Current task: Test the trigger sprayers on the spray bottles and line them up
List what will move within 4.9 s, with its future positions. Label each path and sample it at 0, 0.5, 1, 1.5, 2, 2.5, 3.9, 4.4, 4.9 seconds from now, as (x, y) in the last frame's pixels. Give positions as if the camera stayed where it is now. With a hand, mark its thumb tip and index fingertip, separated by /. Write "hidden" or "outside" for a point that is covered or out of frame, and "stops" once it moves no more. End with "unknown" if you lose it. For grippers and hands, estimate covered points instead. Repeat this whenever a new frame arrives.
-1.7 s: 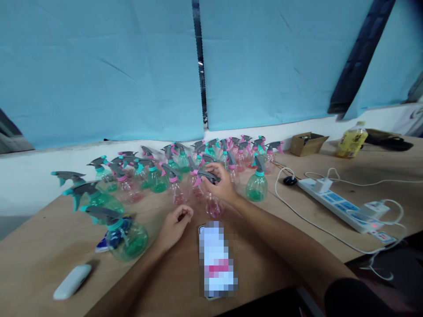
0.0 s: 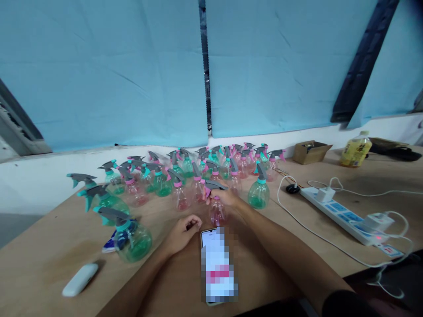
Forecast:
pink spray bottle: (217, 207) (216, 208) (215, 207) (203, 206) (160, 198) (156, 213) stops
pink spray bottle: (180, 195) (180, 195) (180, 195) (180, 195) (180, 195) (180, 195) (209, 199) (211, 207) (211, 208)
right hand: (212, 196)/(205, 197) (212, 197)/(204, 197) (208, 195)/(202, 193) (197, 192)/(196, 191) (159, 180)/(161, 180) (144, 200)/(149, 196) (206, 179)/(206, 178) (203, 192)/(204, 189) (203, 196)/(196, 195)

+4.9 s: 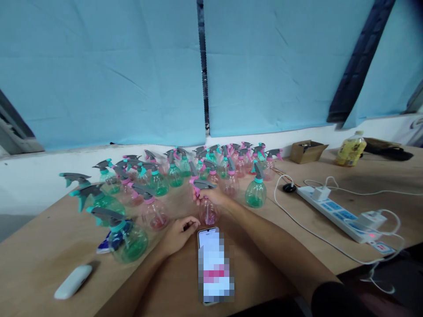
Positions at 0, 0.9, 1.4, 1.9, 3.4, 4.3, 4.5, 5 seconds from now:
pink spray bottle: (208, 207) (209, 206) (207, 207) (206, 207) (174, 197) stops
pink spray bottle: hidden hidden hidden hidden (191, 185) (209, 198) (212, 202) (208, 209)
left hand: (198, 223)/(201, 227) (198, 229)/(203, 234) (203, 231)/(211, 232) (195, 222)/(201, 225) (189, 213)/(186, 204) stops
right hand: (200, 196)/(193, 194) (202, 196)/(194, 194) (200, 196)/(191, 194) (198, 196)/(190, 194) (185, 172)/(181, 164) (203, 183)/(198, 181) (207, 184)/(203, 181) (202, 194)/(203, 182)

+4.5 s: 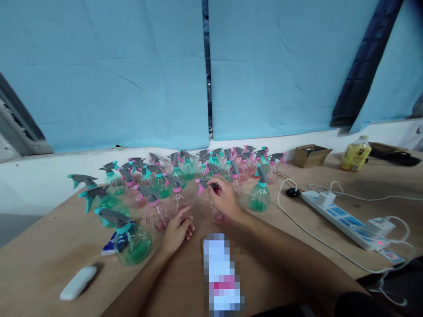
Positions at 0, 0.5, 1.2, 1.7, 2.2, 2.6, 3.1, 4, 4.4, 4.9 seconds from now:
pink spray bottle: (217, 205) (213, 213) (213, 213) (213, 213) (211, 212) (210, 212) (211, 212) (205, 197) (203, 195) (198, 194)
left hand: (193, 217)/(192, 208) (194, 218)/(192, 208) (195, 219)/(192, 209) (196, 220)/(197, 219) (197, 220)/(194, 232) (197, 221)/(194, 232) (198, 221)/(195, 233) (201, 225)/(205, 222) (201, 226)/(205, 225) (200, 226)/(205, 226)
right hand: (212, 188)/(207, 185) (207, 197)/(207, 186) (204, 202)/(196, 200) (207, 202)/(197, 198) (205, 201)/(196, 197) (205, 200)/(196, 196) (205, 200)/(196, 196) (202, 192)/(205, 180) (202, 200)/(204, 180) (198, 200)/(200, 188)

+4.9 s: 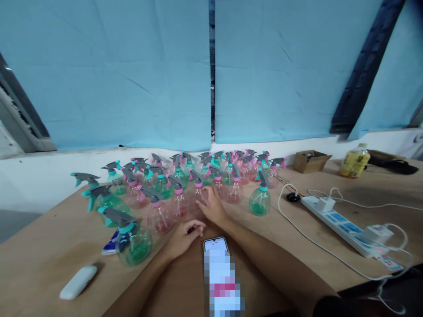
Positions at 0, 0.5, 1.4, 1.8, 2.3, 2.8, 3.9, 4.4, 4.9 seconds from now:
pink spray bottle: (218, 185) (218, 185) (221, 193) (217, 200) (216, 204) (219, 206) (219, 209) stops
right hand: (199, 202)/(202, 190) (207, 194)/(207, 184) (220, 181)/(222, 175) (215, 184)/(223, 177) (210, 190)/(207, 190) (211, 194)/(206, 193) (211, 199)/(207, 200) (212, 199)/(206, 198) (211, 199)/(205, 198)

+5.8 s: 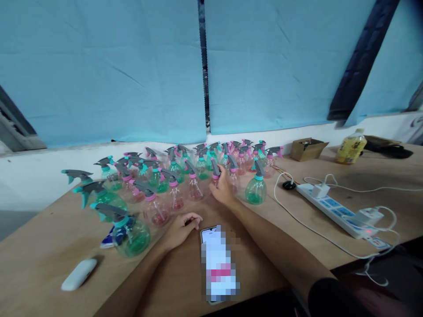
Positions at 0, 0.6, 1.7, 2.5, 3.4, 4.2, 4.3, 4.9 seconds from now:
pink spray bottle: (233, 179) (233, 179) (223, 193) (207, 200) (211, 200) stops
right hand: (213, 184)/(217, 165) (208, 183)/(218, 168) (220, 177)/(216, 169) (199, 187)/(194, 179) (204, 191)/(198, 190) (206, 192)/(201, 193) (206, 191)/(203, 193) (204, 191)/(198, 189)

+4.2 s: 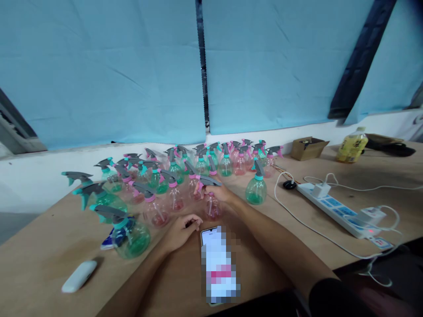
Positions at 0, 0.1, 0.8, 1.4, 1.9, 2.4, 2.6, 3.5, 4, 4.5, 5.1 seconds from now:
pink spray bottle: (212, 201) (213, 201) (212, 202) (233, 191) (235, 182) stops
green spray bottle: (256, 188) (256, 188) (256, 188) (256, 188) (256, 188) (256, 187) (256, 187) (223, 206) (219, 206) stops
right hand: (206, 192)/(201, 193) (206, 192)/(203, 193) (204, 191)/(198, 190) (229, 187)/(236, 172) (231, 179)/(239, 162) (242, 169)/(254, 149) (253, 164)/(266, 150) (218, 194)/(213, 187) (214, 195)/(206, 190) stops

